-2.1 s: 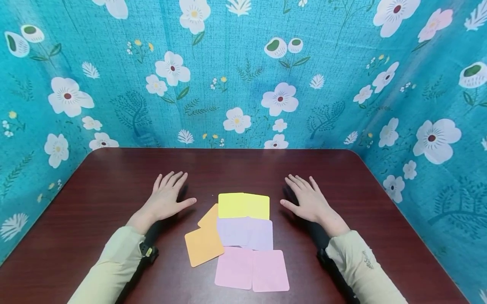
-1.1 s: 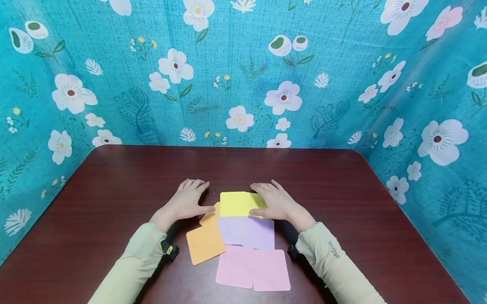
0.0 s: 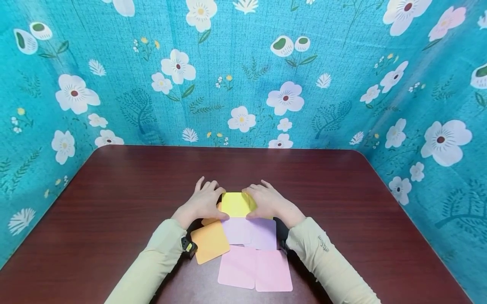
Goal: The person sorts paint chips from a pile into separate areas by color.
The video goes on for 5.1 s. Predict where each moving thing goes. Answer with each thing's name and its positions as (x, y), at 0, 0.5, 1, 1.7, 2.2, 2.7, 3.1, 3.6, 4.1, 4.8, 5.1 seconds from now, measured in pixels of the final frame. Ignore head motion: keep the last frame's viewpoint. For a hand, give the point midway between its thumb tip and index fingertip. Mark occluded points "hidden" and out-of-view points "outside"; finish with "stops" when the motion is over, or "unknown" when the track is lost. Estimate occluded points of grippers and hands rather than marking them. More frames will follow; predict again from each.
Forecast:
yellow paint chip: (235, 204) (235, 203) (231, 201) (220, 190) (216, 184) (212, 179) (209, 175) (207, 172) stops
left hand: (231, 205) (230, 205) (226, 203) (216, 191) (212, 186) (208, 181) (206, 176) (204, 173) stops
right hand: (248, 205) (248, 203) (244, 201) (233, 191) (228, 186) (223, 180) (221, 177) (218, 175) stops

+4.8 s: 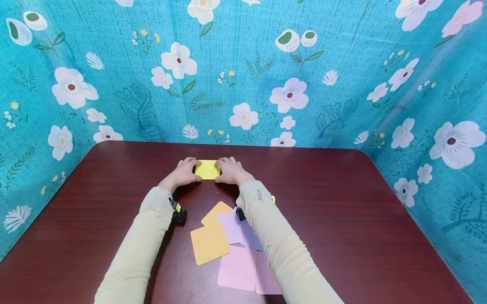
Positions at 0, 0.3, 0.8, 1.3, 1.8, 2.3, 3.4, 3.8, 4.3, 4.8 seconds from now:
left hand: (205, 170) (204, 170) (204, 170) (205, 174) (208, 177) (214, 183) (212, 203) (212, 211) (213, 223) (212, 240)
right hand: (219, 172) (218, 171) (218, 168) (224, 170) (229, 177) (234, 182) (238, 198) (236, 206) (231, 222) (228, 235)

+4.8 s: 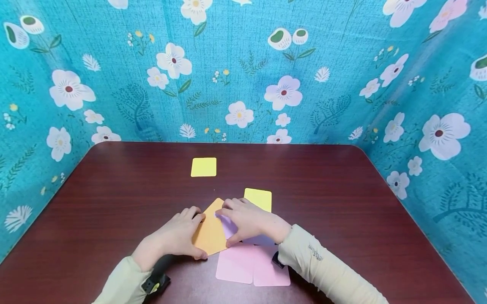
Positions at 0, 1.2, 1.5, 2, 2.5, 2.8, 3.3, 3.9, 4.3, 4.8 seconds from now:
orange paint chip: (209, 236) (210, 234) (211, 233) (214, 224) (219, 218) (223, 214) (226, 206) (230, 195) (231, 184) (230, 179)
left hand: (210, 235) (209, 240) (210, 237) (212, 228) (213, 221) (218, 217) (223, 208) (225, 196) (226, 185) (226, 181)
right hand: (225, 230) (225, 234) (226, 233) (230, 224) (234, 217) (237, 212) (241, 205) (243, 194) (244, 184) (243, 179)

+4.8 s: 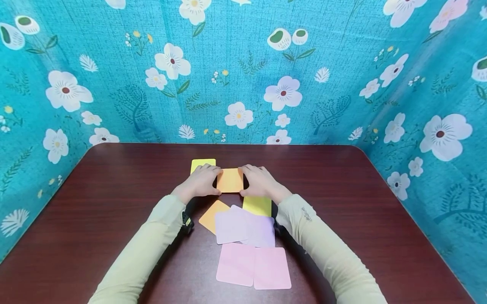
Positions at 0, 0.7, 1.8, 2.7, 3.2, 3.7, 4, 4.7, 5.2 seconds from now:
orange paint chip: (230, 181) (228, 176) (226, 170) stops
left hand: (226, 182) (226, 178) (225, 172) (224, 170) (222, 178) (223, 188) (224, 196) (225, 209) (228, 222)
right hand: (243, 180) (241, 176) (238, 172) (240, 171) (242, 182) (243, 195) (244, 202) (244, 214) (244, 223)

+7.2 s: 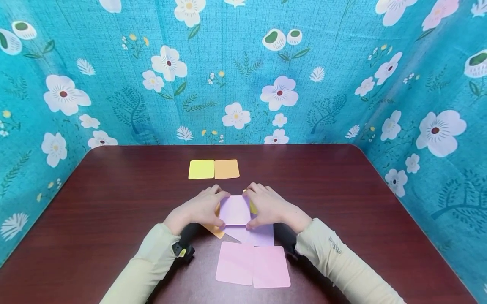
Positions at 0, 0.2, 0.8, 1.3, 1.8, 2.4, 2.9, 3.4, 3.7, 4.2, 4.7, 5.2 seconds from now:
lavender paint chip: (234, 210) (238, 207) (245, 199) (249, 193) (254, 186) (257, 183) (257, 177) (255, 173) (253, 170) stops
left hand: (232, 212) (235, 208) (242, 200) (245, 195) (250, 191) (254, 188) (255, 182) (253, 177) (251, 174) (248, 172) stops
right hand: (249, 212) (252, 208) (257, 200) (260, 194) (264, 190) (267, 186) (268, 181) (265, 176) (264, 173) (261, 171) stops

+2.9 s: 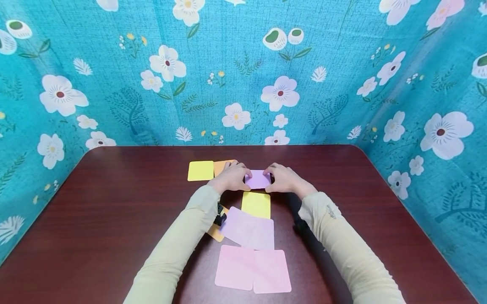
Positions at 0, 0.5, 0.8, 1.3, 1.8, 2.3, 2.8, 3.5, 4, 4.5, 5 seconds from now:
lavender paint chip: (257, 179) (255, 175) (253, 172) (251, 169) stops
left hand: (255, 184) (254, 179) (252, 176) (249, 173) (248, 175) (247, 175) (243, 175) (240, 182) (240, 191) (236, 197) (232, 210)
right hand: (268, 182) (266, 178) (264, 174) (261, 172) (261, 173) (260, 173) (260, 172) (263, 178) (259, 186) (255, 195) (247, 206)

